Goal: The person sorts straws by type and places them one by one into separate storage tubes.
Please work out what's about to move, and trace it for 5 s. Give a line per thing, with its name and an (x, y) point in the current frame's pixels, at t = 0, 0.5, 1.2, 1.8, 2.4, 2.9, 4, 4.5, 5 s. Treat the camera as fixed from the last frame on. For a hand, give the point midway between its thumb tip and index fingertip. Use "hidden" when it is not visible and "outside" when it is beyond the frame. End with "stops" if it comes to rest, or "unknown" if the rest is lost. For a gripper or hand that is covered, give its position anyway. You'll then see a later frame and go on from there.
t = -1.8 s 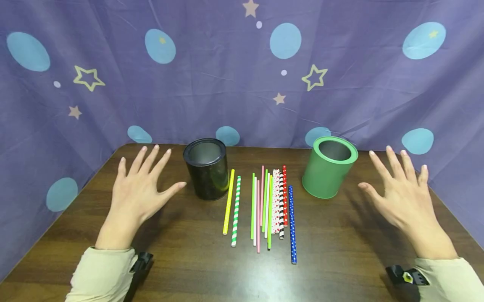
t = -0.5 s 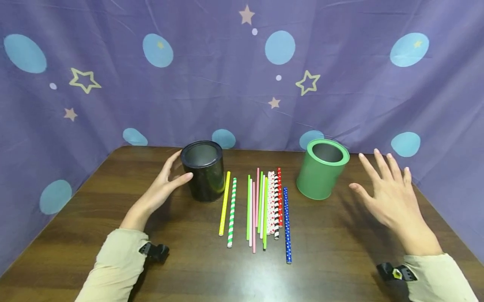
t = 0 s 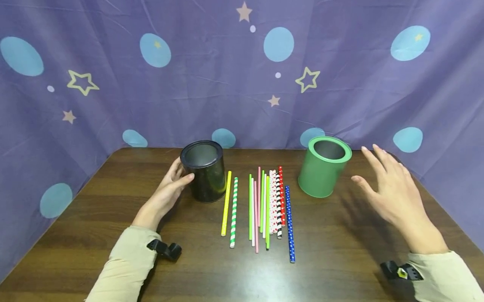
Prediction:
blue straw with white stars: (290, 224) (290, 224) (290, 224) (290, 224) (298, 224) (303, 224) (292, 197) (282, 185) (270, 169)
right hand: (353, 161) (339, 165) (307, 186) (289, 195) (284, 206) (289, 203) (285, 173) (281, 162) (273, 150)

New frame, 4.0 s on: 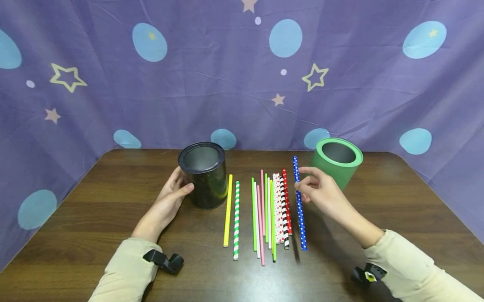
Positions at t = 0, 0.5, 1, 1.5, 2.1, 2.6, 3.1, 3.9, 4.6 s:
blue straw with white stars: (299, 203) (289, 191) (276, 173) (263, 150) (234, 145) (222, 156) (214, 161) stops
right hand: (292, 177) (288, 166) (280, 153) (269, 136) (246, 137) (225, 146) (220, 156) (250, 167) (276, 182)

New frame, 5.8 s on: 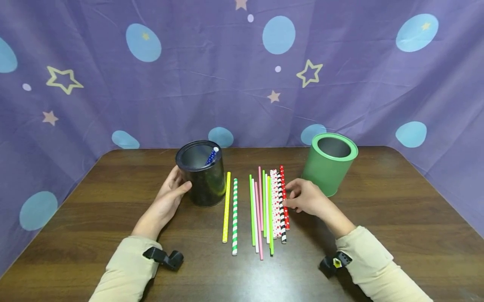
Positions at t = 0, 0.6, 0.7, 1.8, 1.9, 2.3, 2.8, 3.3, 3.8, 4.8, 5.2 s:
red straw with white stars: (284, 197) (291, 196) (292, 196) (284, 170) (283, 167) (273, 160) (254, 146) (236, 133) (225, 144) (213, 156) (213, 156)
right hand: (279, 196) (285, 196) (285, 195) (277, 172) (276, 170) (263, 168) (238, 155) (222, 138) (213, 145) (223, 147) (245, 164)

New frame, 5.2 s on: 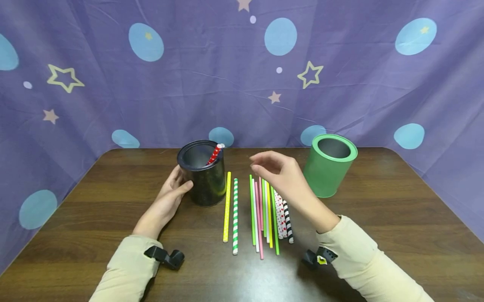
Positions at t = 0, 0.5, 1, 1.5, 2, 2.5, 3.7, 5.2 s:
black and white striped straw: (287, 216) (287, 216) (287, 216) (287, 206) (293, 209) (295, 209) (287, 190) (245, 148)
right hand: (246, 164) (269, 173) (278, 182) (278, 191) (281, 194) (281, 193) (278, 176) (248, 143)

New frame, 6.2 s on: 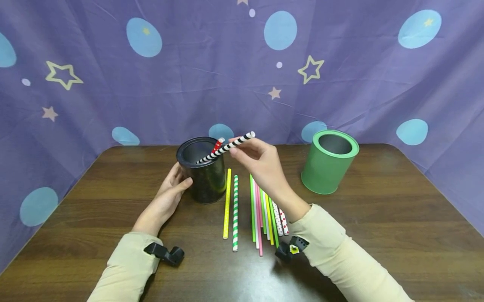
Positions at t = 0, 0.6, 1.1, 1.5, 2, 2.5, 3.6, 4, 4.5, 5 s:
white straw with red hearts: (283, 220) (283, 220) (283, 220) (283, 220) (283, 220) (277, 199) (282, 195) (275, 189) (268, 166) (254, 150)
right hand: (226, 148) (232, 146) (254, 155) (267, 165) (274, 180) (271, 188) (275, 183) (271, 172) (265, 157) (254, 147)

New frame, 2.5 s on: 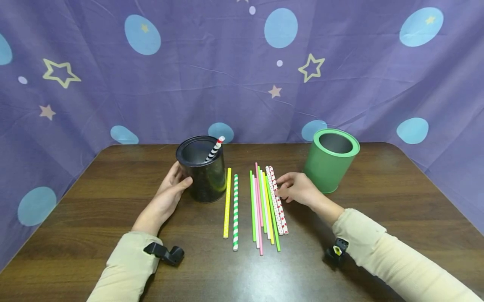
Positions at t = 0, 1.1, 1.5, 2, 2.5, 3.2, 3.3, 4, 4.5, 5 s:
white straw with red hearts: (278, 199) (283, 195) (276, 188) (269, 165) (255, 149) (232, 148) (228, 150) (196, 156) stops
right hand: (271, 188) (275, 182) (272, 171) (266, 156) (255, 146) (228, 148) (224, 149) (219, 152) (233, 160) (253, 167)

